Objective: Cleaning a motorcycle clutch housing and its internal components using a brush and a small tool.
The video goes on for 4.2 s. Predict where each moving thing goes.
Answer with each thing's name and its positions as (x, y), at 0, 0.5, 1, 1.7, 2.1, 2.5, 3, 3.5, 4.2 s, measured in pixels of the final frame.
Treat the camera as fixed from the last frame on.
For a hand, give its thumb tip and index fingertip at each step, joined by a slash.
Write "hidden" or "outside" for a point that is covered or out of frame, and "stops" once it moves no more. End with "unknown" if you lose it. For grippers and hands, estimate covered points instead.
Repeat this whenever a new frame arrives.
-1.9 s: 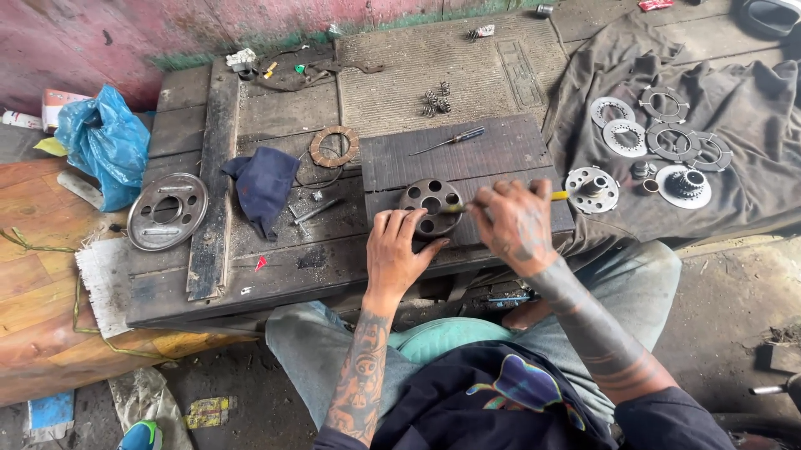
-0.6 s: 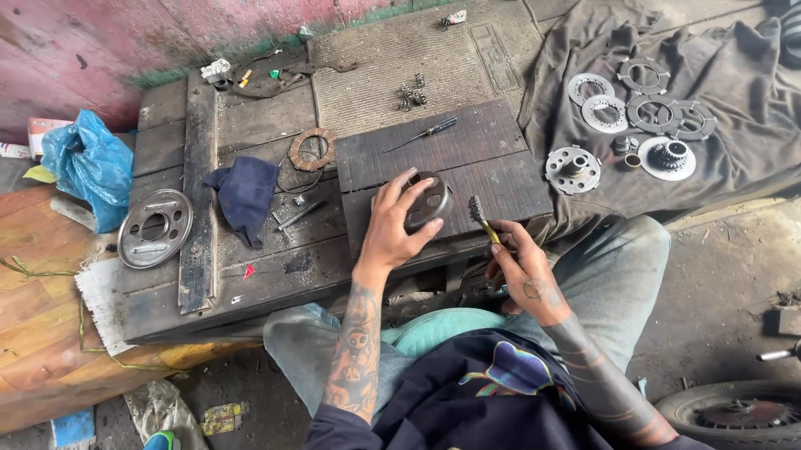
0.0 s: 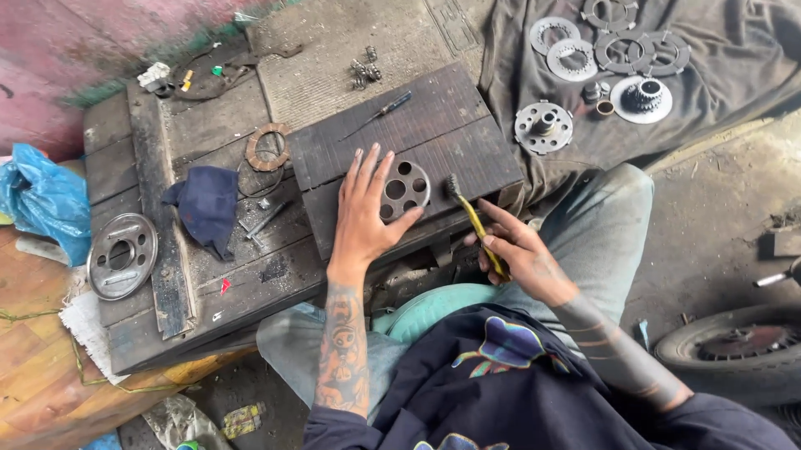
round metal clutch housing with holes: (400, 190) (407, 190) (407, 189) (407, 189) (405, 191) (403, 186) (410, 189) (387, 209) (397, 199)
yellow-handled wire brush: (478, 228) (464, 223) (450, 186) (446, 189) (443, 195) (422, 202) (488, 197) (456, 201) (439, 174)
left hand: (424, 214)/(392, 153) (424, 211)/(412, 160) (423, 210)/(412, 159) (421, 209)/(411, 160) (422, 207)/(406, 159) (418, 209)/(395, 152) (433, 207)/(380, 150) (409, 231)/(369, 164) (415, 228)/(399, 159)
right hand: (487, 241)/(479, 204) (478, 246)/(465, 220) (466, 214)/(458, 185) (464, 226)/(454, 190) (464, 239)/(453, 197) (444, 239)/(429, 202) (502, 222)/(491, 191) (481, 211)/(463, 192) (436, 173)/(466, 173)

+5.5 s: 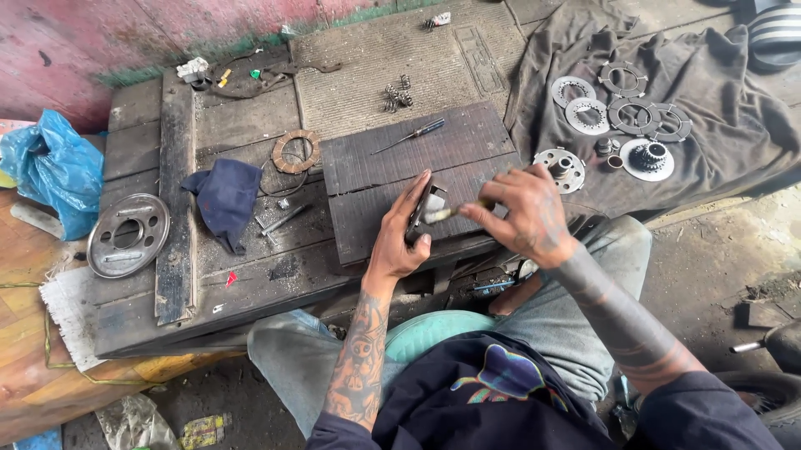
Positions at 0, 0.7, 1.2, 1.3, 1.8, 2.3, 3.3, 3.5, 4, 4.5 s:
yellow-handled wire brush: (463, 210) (458, 193) (462, 192) (459, 204) (470, 192) (462, 204) (463, 190) (467, 181) (456, 191) (457, 210)
left hand: (433, 239)/(431, 172) (436, 233)/(429, 169) (439, 244)/(436, 175) (439, 245)/(436, 177) (443, 244)/(440, 178) (437, 239)/(433, 174) (427, 230)/(424, 171) (425, 233)/(424, 173) (438, 245)/(435, 178) (452, 245)/(433, 175)
right hand: (460, 206)/(485, 212) (460, 189)/(487, 196) (462, 188)/(486, 194) (454, 200)/(481, 206) (471, 192)/(500, 191) (461, 200)/(487, 207) (466, 186)/(490, 197) (472, 178)/(493, 188) (458, 178)/(457, 199) (459, 200)/(457, 211)

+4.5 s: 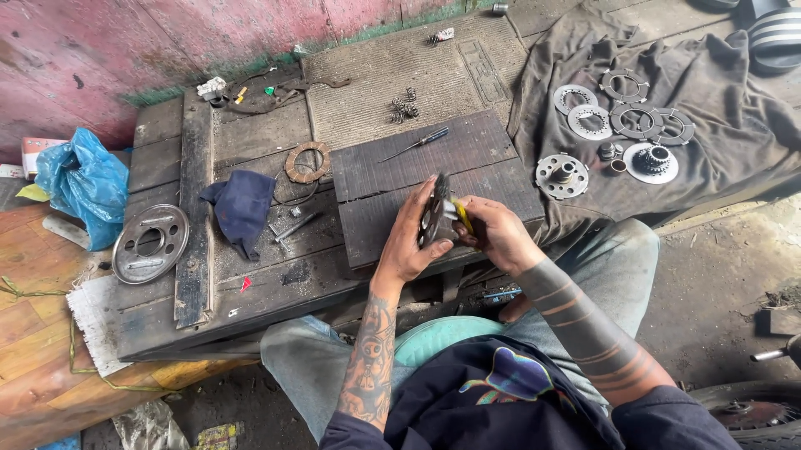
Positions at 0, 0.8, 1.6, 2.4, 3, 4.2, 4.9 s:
round metal clutch housing with holes: (437, 211) (443, 221) (451, 225) (435, 220) (434, 219) (436, 217) (441, 222)
yellow-handled wire brush: (461, 214) (472, 227) (474, 238) (472, 211) (475, 207) (466, 228) (470, 206)
left hand: (456, 246)/(436, 180) (455, 254)/(448, 183) (463, 260)/(456, 187) (451, 252)/(440, 182) (447, 248)/(437, 179) (448, 243)/(436, 177) (454, 253)/(444, 185)
right hand: (463, 204)/(460, 215) (491, 231)/(469, 216) (510, 243)/(472, 229) (498, 224)/(471, 208) (497, 219)/(472, 202) (495, 237)/(461, 216) (495, 212)/(461, 200)

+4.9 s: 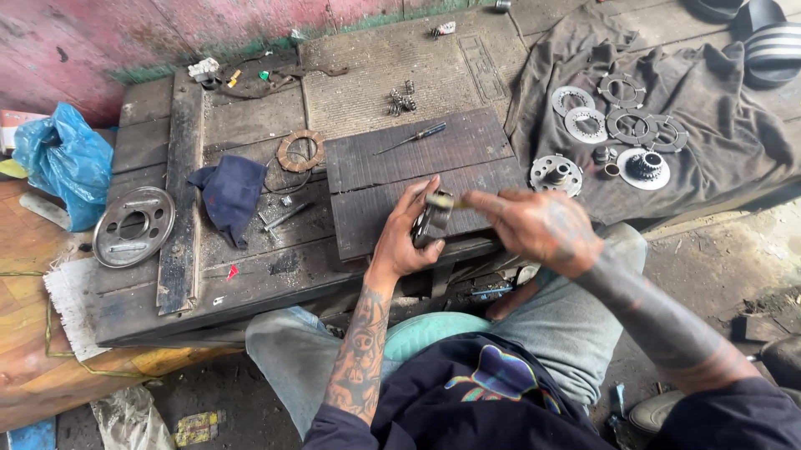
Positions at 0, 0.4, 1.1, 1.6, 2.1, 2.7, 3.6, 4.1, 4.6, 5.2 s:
yellow-handled wire brush: (463, 204) (458, 221) (463, 199) (461, 228) (465, 223) (490, 184) (458, 225) (480, 208) (472, 222) (482, 203)
left hand: (444, 250)/(437, 181) (444, 247)/(438, 179) (447, 248)/(443, 180) (449, 258)/(453, 190) (441, 250)/(438, 181) (441, 258)/(439, 188) (440, 232)/(425, 169) (435, 234)/(436, 175) (441, 237)/(439, 175) (451, 247)/(452, 187)
right hand: (488, 211)/(455, 197) (486, 227)/(451, 212) (491, 204)/(467, 192) (489, 234)/(468, 229) (496, 231)/(452, 216) (500, 197)/(490, 187) (436, 232)/(432, 228) (497, 215)/(485, 196) (498, 236)/(469, 221) (510, 219)/(489, 208)

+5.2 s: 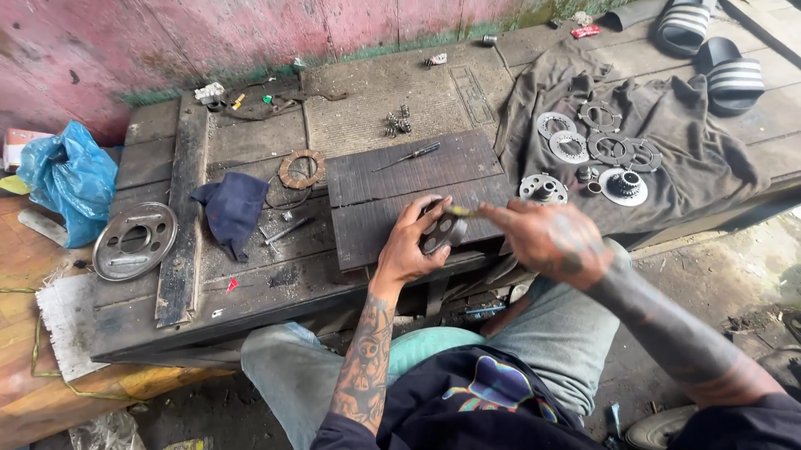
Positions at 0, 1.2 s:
round metal clutch housing with holes: (443, 228) (428, 218)
yellow-handled wire brush: (478, 212) (463, 226)
left hand: (449, 256)/(449, 199) (429, 239)/(433, 188)
right hand: (504, 226)/(484, 217) (488, 243)/(468, 229)

